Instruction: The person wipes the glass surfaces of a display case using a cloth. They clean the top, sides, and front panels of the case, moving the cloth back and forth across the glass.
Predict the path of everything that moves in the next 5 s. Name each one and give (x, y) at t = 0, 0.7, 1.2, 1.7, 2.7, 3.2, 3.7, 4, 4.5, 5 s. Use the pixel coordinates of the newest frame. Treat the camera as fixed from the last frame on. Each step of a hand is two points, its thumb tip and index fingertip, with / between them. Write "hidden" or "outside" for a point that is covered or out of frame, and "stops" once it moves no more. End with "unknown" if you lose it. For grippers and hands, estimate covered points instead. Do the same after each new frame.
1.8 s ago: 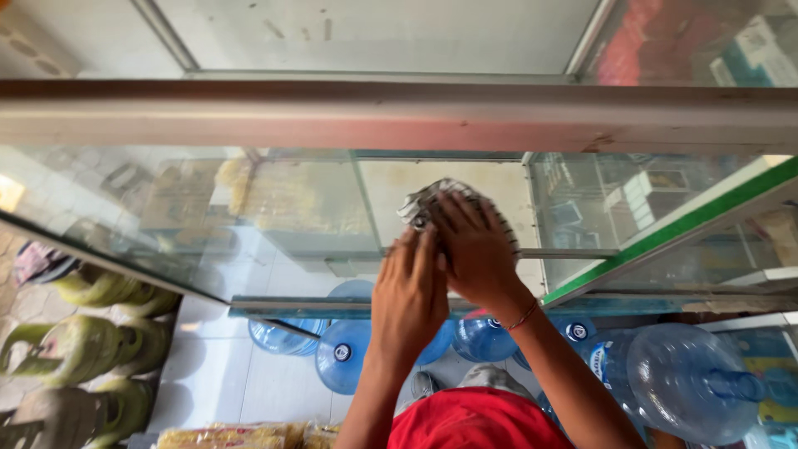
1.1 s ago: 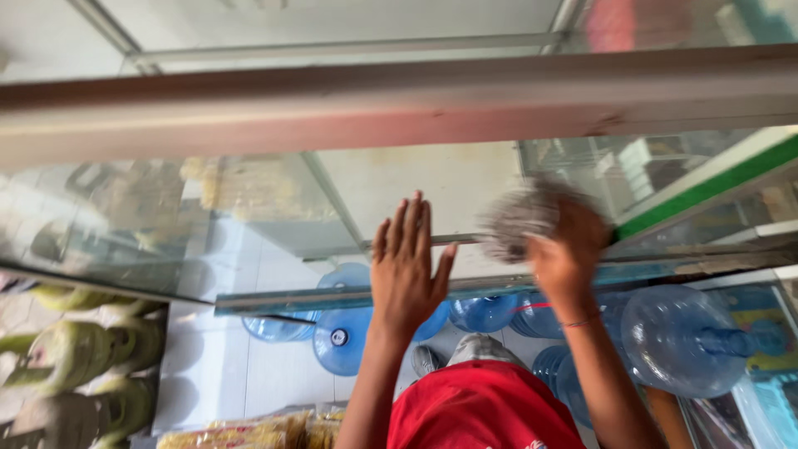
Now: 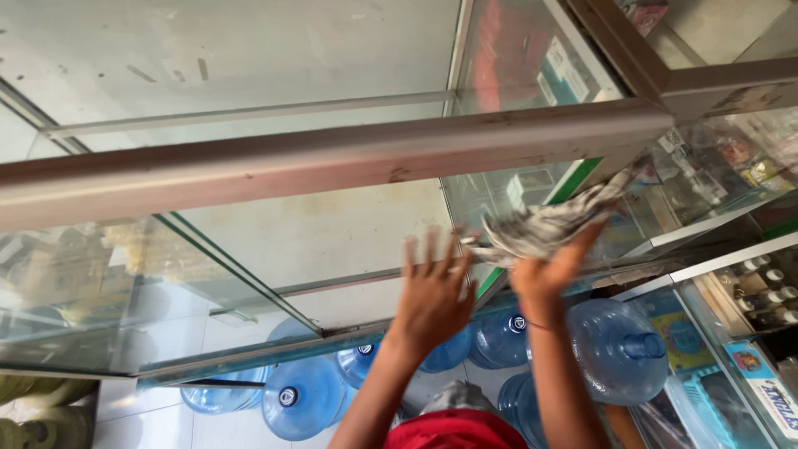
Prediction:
black-and-white checkered cloth: (549, 224) (586, 175) (512, 281) (432, 240) (275, 219) (220, 297) (129, 293) (180, 324) (123, 331) (94, 268)
left hand: (474, 283)/(467, 247) (468, 302)/(462, 262) (472, 361)/(450, 335) (382, 319)/(365, 293) (224, 322)/(160, 312) (243, 370)/(199, 355) (206, 281)/(168, 275) (248, 291)/(203, 299) (200, 313)/(153, 297) (170, 287)/(106, 275)
right hand: (539, 236)/(596, 215) (562, 206)/(650, 188) (512, 279)/(534, 252) (402, 280)/(384, 250) (248, 272)/(204, 257) (202, 347)/(152, 332) (231, 306)/(209, 300) (218, 296)/(201, 293) (227, 304)/(214, 303) (236, 309)/(224, 305)

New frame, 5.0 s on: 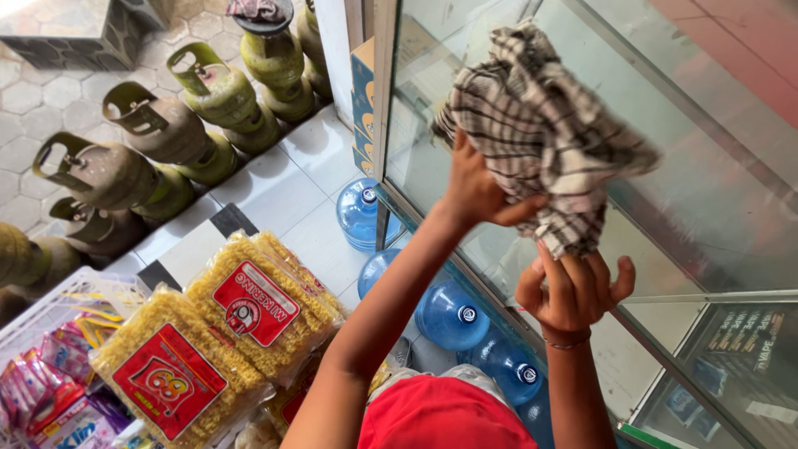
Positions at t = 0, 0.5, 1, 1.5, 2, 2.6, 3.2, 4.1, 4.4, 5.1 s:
black-and-white checkered cloth: (539, 131) (428, 187) (494, 233) (465, 201) (411, 81) (494, 236) (557, 257) (575, 285) (620, 337) (636, 365)
sliding glass door panel: (561, 168) (561, 168) (561, 168) (561, 168) (561, 168) (537, 166) (663, 335) (709, 362) (717, 342) (659, 345)
left hand: (544, 193)/(537, 143) (465, 215)/(457, 192) (525, 265)/(523, 237) (506, 241)/(507, 229) (454, 128)/(443, 100) (540, 294)/(542, 277) (588, 311)/(594, 293) (578, 331)/(584, 311) (627, 374)/(631, 360) (658, 414)/(656, 390)
right hand: (546, 253)/(546, 242) (550, 248)/(550, 237) (530, 278)/(574, 255) (525, 261)/(535, 242) (522, 253)/(528, 241) (595, 288)/(627, 298) outside outside/(664, 430) outside outside

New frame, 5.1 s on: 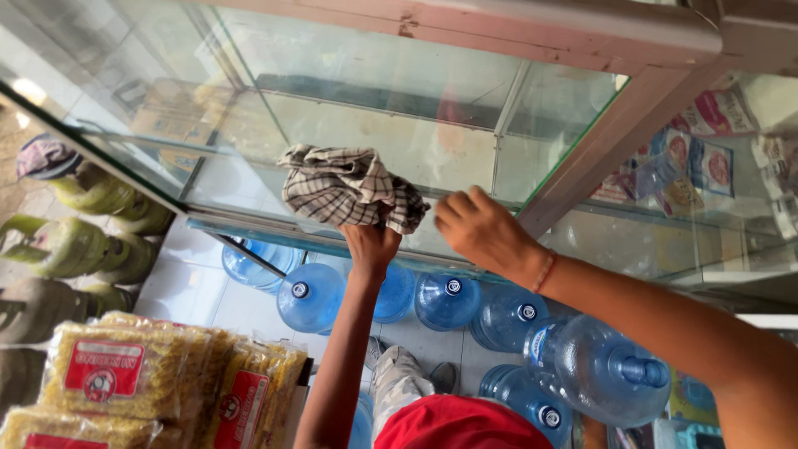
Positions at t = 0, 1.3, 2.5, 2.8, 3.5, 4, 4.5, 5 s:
black-and-white checkered cloth: (353, 188) (390, 172) (325, 121) (280, 142) (305, 157) (387, 241) (409, 173) (455, 163)
left hand: (398, 207)/(386, 193) (256, 13)/outside outside (106, 12)/outside (140, 10)/outside (180, 23)/outside (245, 110)/(231, 78) (291, 132)/(273, 104)
right hand: (452, 222)/(455, 217) (363, 197)/(368, 176) (290, 142)/(284, 115) (261, 176)/(245, 151) (287, 180)/(279, 165) (378, 255)/(368, 244) (356, 192)/(365, 167) (405, 184)/(424, 156)

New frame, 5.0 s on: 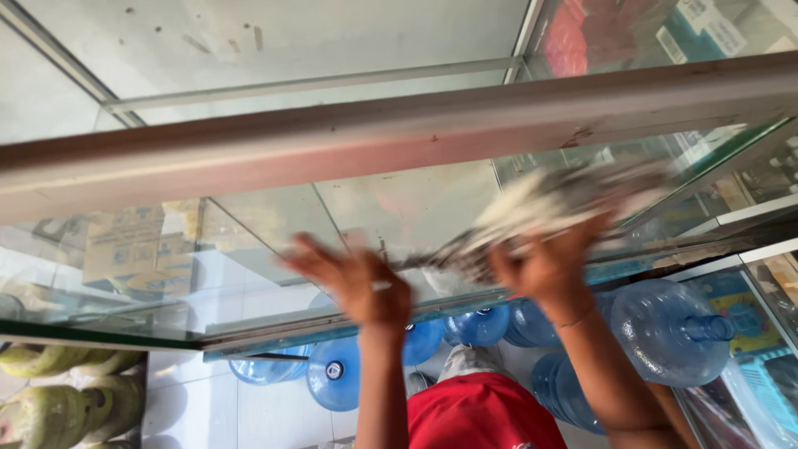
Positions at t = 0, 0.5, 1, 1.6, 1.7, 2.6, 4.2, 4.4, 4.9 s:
black-and-white checkered cloth: (549, 218) (501, 285) (780, 193) (742, 141) (749, 129) outside hidden outside outside
left hand: (368, 249)/(361, 233) (446, 255)/(414, 239) (495, 262)/(436, 228) outside/(775, 153) outside outside outside outside outside
right hand: (491, 254)/(512, 221) (465, 298)/(468, 283) (723, 187)/(791, 146) (754, 159)/outside (774, 153)/outside outside unknown

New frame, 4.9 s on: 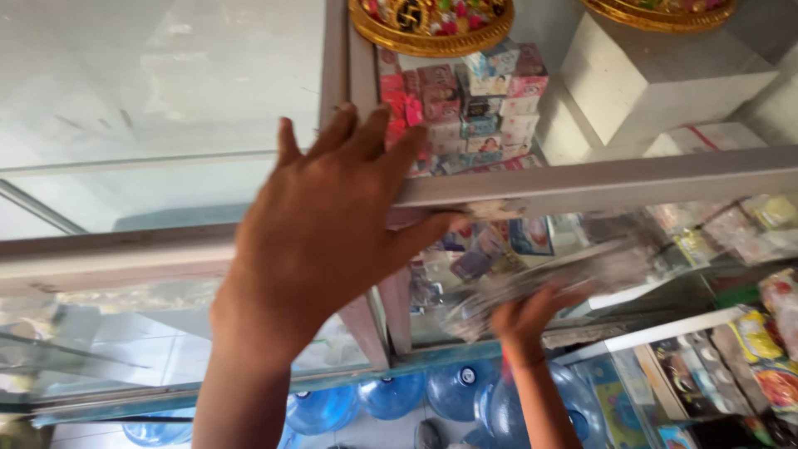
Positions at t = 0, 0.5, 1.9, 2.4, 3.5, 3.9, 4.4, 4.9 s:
black-and-white checkered cloth: (555, 284) (552, 258) (559, 259) (486, 310) (427, 292) (433, 247) (439, 302) (426, 322)
left hand: (456, 224)/(414, 132) (559, 224)/(547, 160) (468, 278)/(480, 250) (433, 300)/(432, 275) (363, 350)/(347, 311) (362, 370)/(344, 317) (392, 356)/(374, 319) (379, 366)/(366, 330)
right hand: (450, 320)/(461, 283) (503, 290)/(529, 255) (512, 276)/(516, 250) (447, 328)/(445, 321) (400, 309)/(392, 302) (395, 285)/(389, 267) (405, 327)/(406, 319) (389, 343)/(391, 334)

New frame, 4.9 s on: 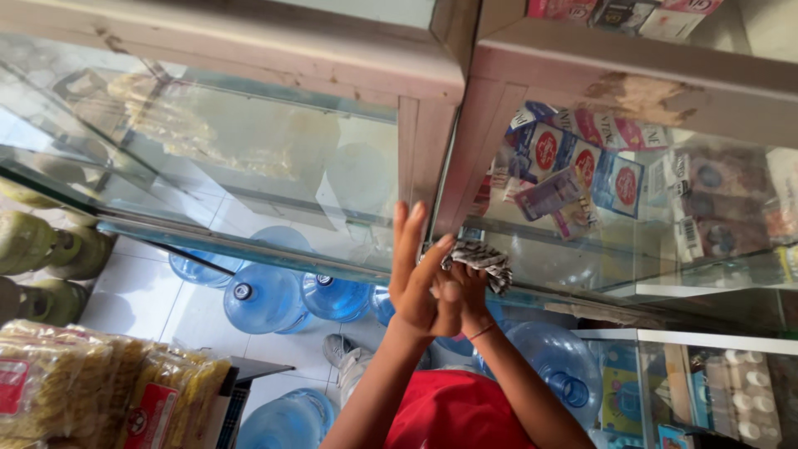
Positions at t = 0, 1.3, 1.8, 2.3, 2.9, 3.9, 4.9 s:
black-and-white checkered cloth: (474, 264) (643, 282) (556, 279) (483, 188) (388, 265) (280, 206) (303, 249)
left hand: (445, 276)/(443, 236) (527, 290)/(536, 257) (542, 281)/(549, 253) (347, 241)/(346, 225) (247, 190)/(220, 166) (118, 154)/(108, 116) (140, 167)/(121, 141)
right hand: (430, 271)/(434, 264) (602, 275)/(603, 249) (536, 277)/(518, 250) (429, 221)/(429, 200) (359, 270)/(365, 257) (258, 216)/(254, 196) (284, 257)/(278, 247)

